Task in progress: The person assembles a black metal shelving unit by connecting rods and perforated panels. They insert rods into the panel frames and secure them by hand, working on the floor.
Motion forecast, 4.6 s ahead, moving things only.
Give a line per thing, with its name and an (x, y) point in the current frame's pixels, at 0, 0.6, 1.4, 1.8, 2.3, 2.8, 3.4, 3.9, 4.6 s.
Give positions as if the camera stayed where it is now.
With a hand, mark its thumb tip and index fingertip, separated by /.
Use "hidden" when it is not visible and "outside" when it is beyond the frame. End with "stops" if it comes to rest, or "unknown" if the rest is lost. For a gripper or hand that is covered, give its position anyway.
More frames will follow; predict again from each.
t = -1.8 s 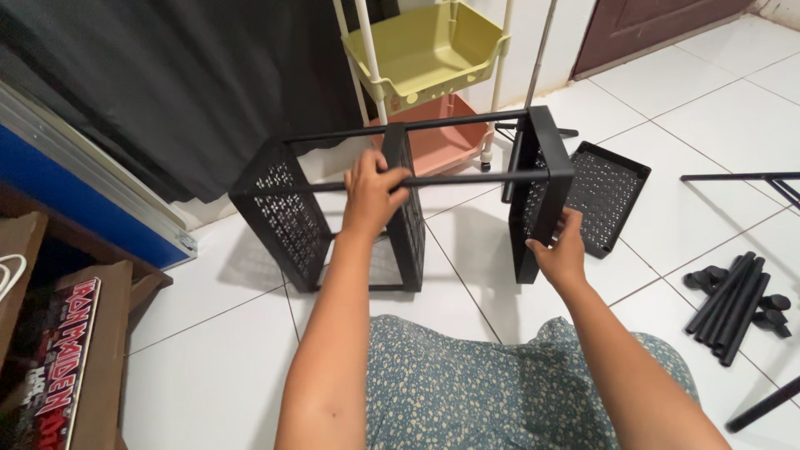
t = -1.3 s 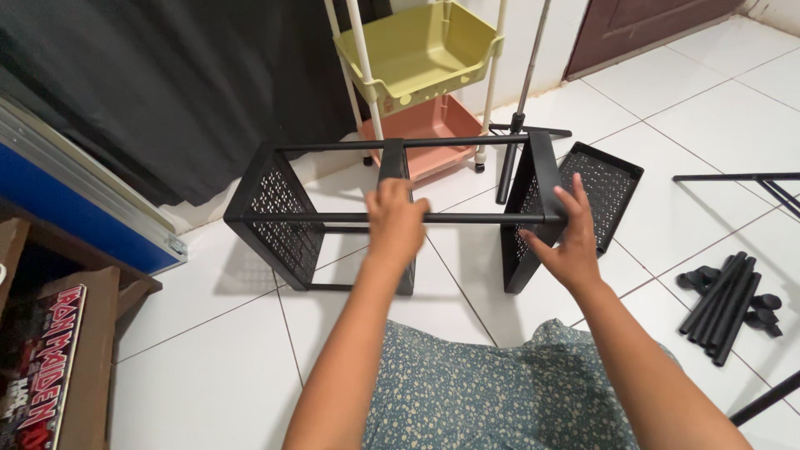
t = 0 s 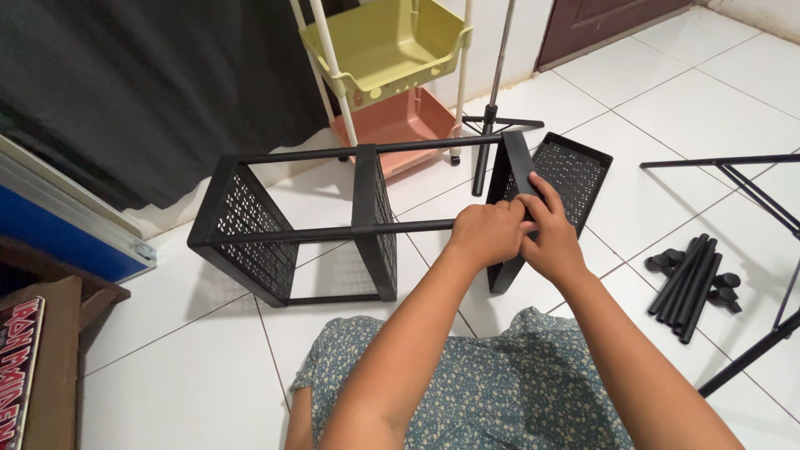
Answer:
black rod: (448, 224) (447, 226) (448, 225) (464, 224) (446, 228) (471, 231) stops
left hand: (531, 225)/(514, 211) (534, 231)/(516, 217) (535, 230)/(505, 219) (373, 180)/(344, 182) (380, 186)/(365, 202) stops
right hand: (517, 228)/(516, 196) (526, 232)/(519, 204) (519, 232)/(510, 191) (532, 230)/(517, 198) (491, 236)/(490, 209) (380, 251)/(396, 235) stops

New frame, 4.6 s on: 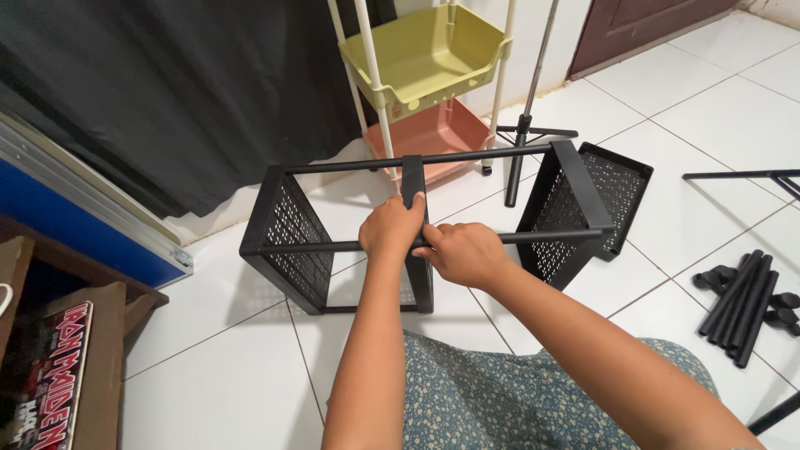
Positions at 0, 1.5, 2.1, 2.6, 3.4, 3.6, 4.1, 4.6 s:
black shelving unit frame: (346, 244) (345, 245) (346, 245) (345, 245) (346, 246) (345, 247) (342, 246) (331, 253)
black rod: (515, 238) (511, 217) (492, 194) (472, 195) (480, 181) (488, 180) (501, 180) (550, 143)
left hand: (418, 196)/(403, 215) (419, 197)/(404, 216) (420, 197)/(403, 216) (422, 197)/(403, 215) (422, 197)/(404, 214) (422, 197)/(405, 216) (424, 198)/(397, 189) (522, 208)/(516, 182)
right hand: (418, 253)/(436, 241) (422, 257)/(441, 247) (430, 262)/(437, 247) (453, 268)/(457, 260) (472, 214)/(468, 196) (482, 215)/(477, 204) (488, 224)/(485, 209) (533, 212)/(528, 185)

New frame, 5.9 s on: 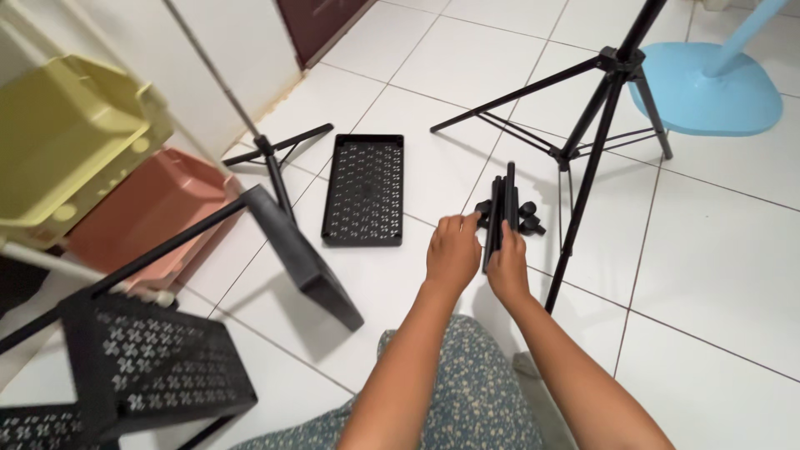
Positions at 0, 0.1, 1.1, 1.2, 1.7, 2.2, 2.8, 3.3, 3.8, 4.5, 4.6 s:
black shelving unit frame: (119, 381) (119, 381) (119, 381) (119, 381) (119, 381) (119, 381) (119, 381) (125, 366) (138, 383) (130, 392) (131, 391)
black perforated tray: (300, 259) (300, 259) (300, 259) (300, 259) (300, 259) (300, 259) (306, 277) (336, 278) (344, 273) stops
black rod: (510, 206) (509, 211) (506, 227) stops
black rod: (169, 247) (169, 247) (169, 247) (169, 247) (169, 247) (169, 247) (169, 247) (217, 230) stops
left hand: (473, 237)/(477, 214) (475, 243)/(478, 220) (464, 250)/(462, 229) (457, 248)/(456, 226) (407, 222)/(385, 198) (271, 246)/(235, 223) (216, 272)/(182, 245) (167, 264)/(137, 246) (171, 263)/(157, 268) (180, 262)/(164, 257) (181, 261)/(164, 256)
right hand: (501, 251)/(507, 220) (501, 257)/(508, 227) (479, 246)/(480, 219) (475, 244)/(474, 220) (415, 220)/(421, 190) (281, 238)/(289, 198) (310, 276)/(290, 231) (289, 228)/(289, 184) (276, 207)/(286, 197) (272, 207)/(271, 196) (273, 207)/(272, 196)

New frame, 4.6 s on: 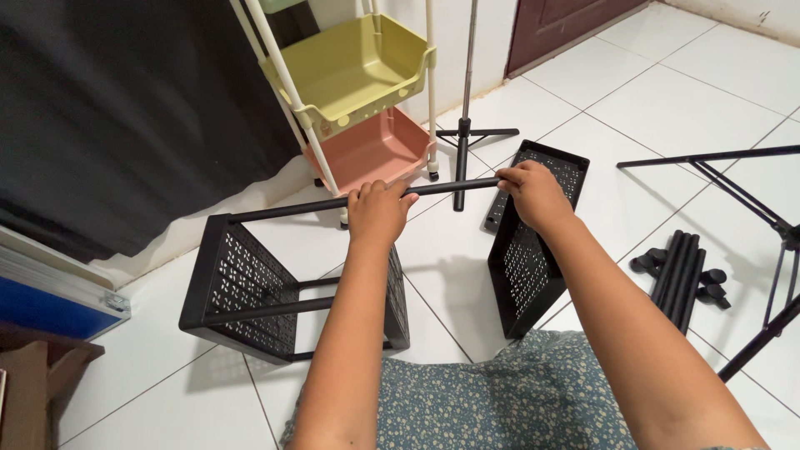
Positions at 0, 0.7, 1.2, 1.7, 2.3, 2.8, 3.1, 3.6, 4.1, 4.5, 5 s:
black perforated tray: (528, 260) (531, 262) (530, 261) (530, 260) (559, 214) (563, 188) (566, 176) (551, 187) (551, 181) (549, 187) (549, 187)
left hand: (416, 197)/(403, 189) (414, 197)/(404, 191) (415, 197)/(405, 190) (423, 196)/(423, 182) (578, 245)/(561, 236) (558, 243)/(559, 231) (529, 217)/(540, 213) (509, 232)/(518, 231) (536, 236)/(540, 225) (549, 242)/(547, 235) (502, 217)/(501, 203)
right hand: (500, 183)/(498, 174) (500, 185)/(501, 174) (499, 183)/(500, 173) (517, 186)/(515, 162) (599, 171)/(603, 158) (587, 224)/(596, 222) (575, 239)/(568, 227) (560, 249)/(547, 235) (554, 242)/(549, 224) (558, 243)/(554, 223) (509, 222)/(507, 191)

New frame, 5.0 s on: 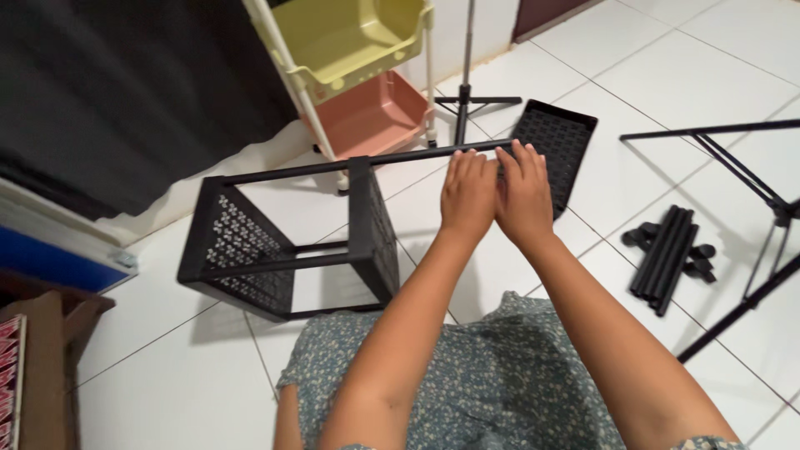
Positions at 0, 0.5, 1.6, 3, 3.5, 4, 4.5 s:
black shelving unit frame: (294, 250) (298, 242) (349, 244) stops
black rod: (440, 151) (440, 146) (509, 154) stops
left hand: (493, 177)/(493, 164) (394, 161)/(374, 143) (425, 148)/(414, 162) (415, 145)/(414, 165) stops
right hand: (500, 183)/(499, 151) (442, 180)/(434, 145) (433, 162)/(439, 163) (426, 158)/(444, 171) stops

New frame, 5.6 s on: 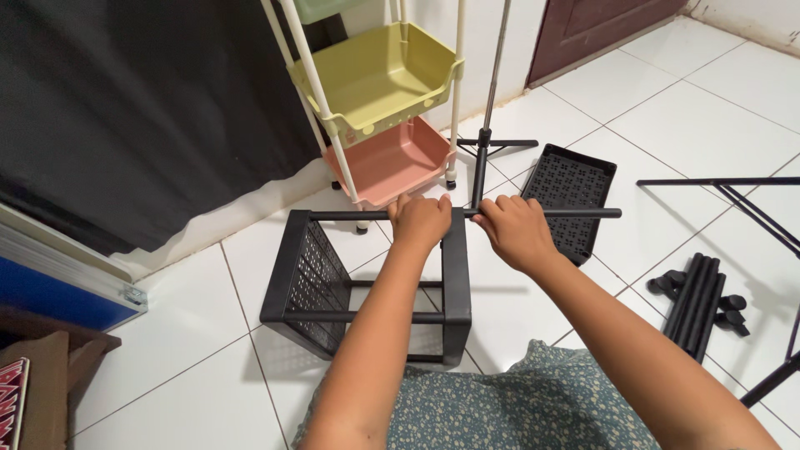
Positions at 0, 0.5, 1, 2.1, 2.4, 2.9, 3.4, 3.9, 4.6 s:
right hand: (475, 219)/(487, 217) (472, 213)/(477, 212) (455, 212)/(473, 217) (450, 199)/(470, 216) (454, 198)/(470, 222) (453, 201)/(470, 218) (452, 201)/(470, 219) (473, 221)/(473, 206) (472, 215)/(468, 205)

